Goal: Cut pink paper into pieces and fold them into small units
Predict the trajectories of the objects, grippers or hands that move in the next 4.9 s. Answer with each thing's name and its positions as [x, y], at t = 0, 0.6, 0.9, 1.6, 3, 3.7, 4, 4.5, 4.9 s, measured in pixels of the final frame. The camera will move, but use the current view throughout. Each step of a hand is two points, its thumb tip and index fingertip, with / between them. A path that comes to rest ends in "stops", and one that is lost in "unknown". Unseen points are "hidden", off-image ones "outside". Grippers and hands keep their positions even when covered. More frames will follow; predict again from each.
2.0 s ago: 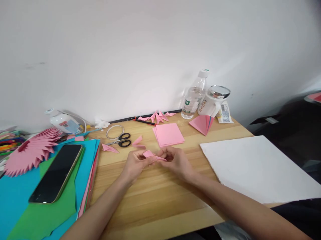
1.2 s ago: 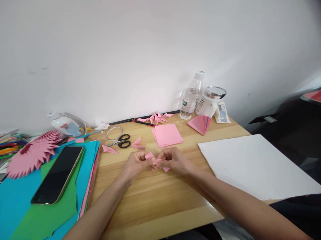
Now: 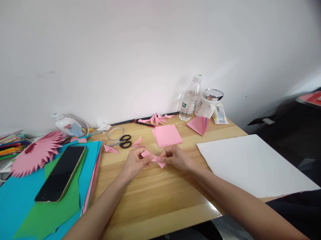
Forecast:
small folded pink paper strip: [154, 159] [155, 155] [154, 155] [156, 152] [158, 142] [155, 145] [156, 147] hidden hidden
small folded pink paper strip: [138, 142] [138, 142] [138, 142] hidden [136, 147] [154, 154] [152, 154] [152, 152] [149, 151]
left hand: [156, 155]/[150, 161] [158, 155]/[153, 158] [155, 154]/[152, 156] [142, 148]/[147, 147] [143, 144]/[138, 145] [154, 152]/[154, 150] stops
right hand: [156, 161]/[162, 164] [157, 160]/[159, 156] [157, 160]/[159, 154] [161, 149]/[160, 149] [164, 141]/[167, 143] [160, 148]/[159, 148] [161, 148]/[160, 148] [166, 149]/[161, 146] [159, 156]/[155, 156]

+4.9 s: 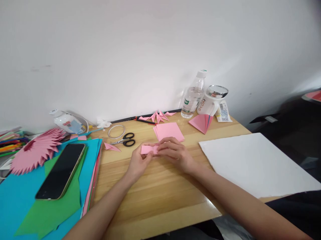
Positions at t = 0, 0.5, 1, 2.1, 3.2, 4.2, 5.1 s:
small folded pink paper strip: [150, 149] [152, 153] [154, 150] [153, 151] [152, 153] [153, 153] [159, 152]
left hand: [155, 152]/[154, 147] [156, 156]/[157, 150] [158, 154]/[158, 148] [160, 154]/[155, 148] [160, 154]/[158, 149] [162, 156]/[157, 147] [160, 154]/[160, 148]
right hand: [161, 154]/[156, 155] [159, 153]/[159, 153] [160, 149]/[162, 149] [159, 148]/[161, 146] [159, 150]/[164, 149] [164, 154]/[167, 157] [160, 152]/[164, 153]

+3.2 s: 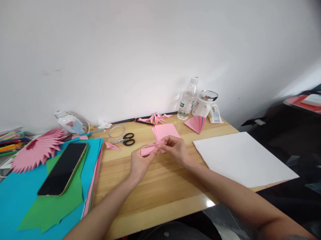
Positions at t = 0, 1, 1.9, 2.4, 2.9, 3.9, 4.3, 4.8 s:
small folded pink paper strip: [151, 149] [152, 148] [157, 148] [159, 147] [158, 151] [158, 152] stops
left hand: [158, 150]/[156, 146] [160, 151]/[156, 144] [158, 149]/[158, 145] [154, 145]/[162, 148] [160, 152]/[160, 151] [161, 154]/[159, 153] [162, 156]/[158, 154] [162, 156]/[155, 154]
right hand: [157, 145]/[162, 145] [162, 149]/[165, 153] [158, 147]/[162, 149] [160, 145]/[165, 148] [158, 148]/[164, 152] stops

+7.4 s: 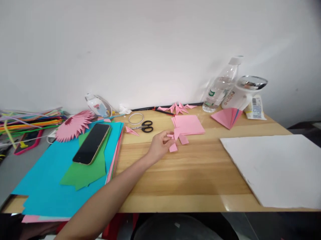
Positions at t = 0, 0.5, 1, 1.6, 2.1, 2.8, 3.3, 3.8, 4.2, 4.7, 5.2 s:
small folded pink paper strip: [182, 139] [182, 139] [182, 139] [182, 139] [182, 139] [182, 139] [182, 134] [176, 137] [172, 137] [169, 135] [170, 136]
small folded pink paper strip: [175, 140] [177, 141] [174, 138] [177, 139] [179, 139] [179, 143] [173, 133] [162, 126] [165, 123] stops
left hand: [177, 141]/[175, 136] [182, 141]/[177, 141] [180, 138]/[176, 140] [182, 139]/[178, 146] [186, 140]/[183, 148] [185, 143]/[178, 150] [177, 134]/[173, 141] [159, 128]/[156, 126] [164, 128]/[165, 128] [176, 131]/[175, 141] [179, 135]/[177, 143]

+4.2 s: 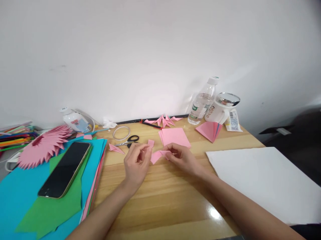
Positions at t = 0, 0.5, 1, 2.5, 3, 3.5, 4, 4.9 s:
small folded pink paper strip: [160, 155] [157, 154] [158, 154] [164, 161] [166, 163] [168, 164] [167, 168] [169, 168]
left hand: [150, 150]/[151, 150] [162, 154]/[162, 163] [165, 157]/[164, 165] [161, 158]/[162, 157] [161, 160]/[163, 161] [166, 159]/[164, 160] [166, 164]/[161, 163] [167, 165]/[163, 165]
right hand: [165, 153]/[164, 155] [165, 162]/[163, 161] [166, 153]/[167, 148] [163, 158]/[164, 159] [163, 158]/[166, 160] [164, 157]/[166, 160] [163, 161]/[164, 165] [162, 158]/[168, 166]

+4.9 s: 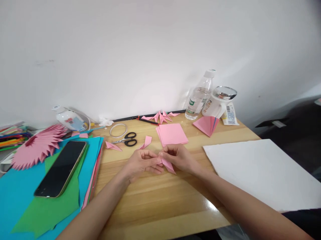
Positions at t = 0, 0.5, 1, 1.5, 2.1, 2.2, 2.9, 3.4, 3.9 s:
left hand: [164, 161]/[160, 161] [164, 162]/[158, 162] [162, 159]/[157, 158] [159, 157]/[156, 157] [158, 157]/[155, 157] [159, 156]/[155, 157] [162, 158]/[158, 159] [163, 155]/[161, 166] [167, 161]/[165, 170]
right hand: [159, 154]/[165, 162] [159, 155]/[163, 162] [159, 154]/[158, 155] [159, 157]/[157, 154] [159, 157]/[157, 152] [159, 157]/[157, 152] [158, 154]/[160, 158] [159, 152]/[161, 156] [157, 153]/[162, 160]

